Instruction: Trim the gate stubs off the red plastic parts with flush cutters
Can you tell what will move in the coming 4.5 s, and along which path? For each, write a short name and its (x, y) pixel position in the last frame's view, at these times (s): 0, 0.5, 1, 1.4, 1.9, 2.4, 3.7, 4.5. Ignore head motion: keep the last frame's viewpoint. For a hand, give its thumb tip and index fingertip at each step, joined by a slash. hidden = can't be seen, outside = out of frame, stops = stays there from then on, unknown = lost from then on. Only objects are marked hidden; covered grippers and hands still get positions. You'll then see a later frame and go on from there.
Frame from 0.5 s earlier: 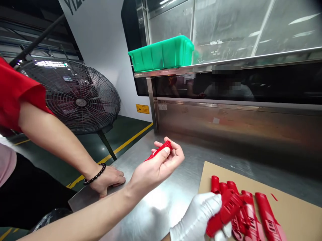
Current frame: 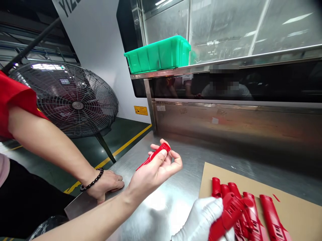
red plastic tube part: (226, 216) (223, 214) (218, 217) (213, 222) (204, 212) (208, 217) outside outside
red plastic tube part: (155, 155) (155, 155) (143, 158) (162, 148) (242, 238) (238, 233) outside outside
left hand: (163, 153)/(155, 152) (164, 153)/(149, 151) (165, 155)/(152, 152) (174, 163)/(178, 151) (218, 205)/(219, 199) (232, 222)/(227, 203) outside/(268, 238) outside/(261, 237)

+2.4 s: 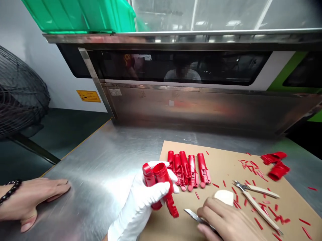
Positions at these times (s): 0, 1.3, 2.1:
red plastic tube part: (151, 185) (164, 198) (163, 198)
utility knife: (205, 224) (229, 224) (229, 224)
red plastic tube part: (166, 187) (182, 194) (180, 193)
left hand: (167, 181)/(169, 169) (184, 198)/(188, 182) (184, 197)/(186, 183)
right hand: (202, 215)/(202, 221) (186, 192)/(185, 187) (191, 183)/(188, 184)

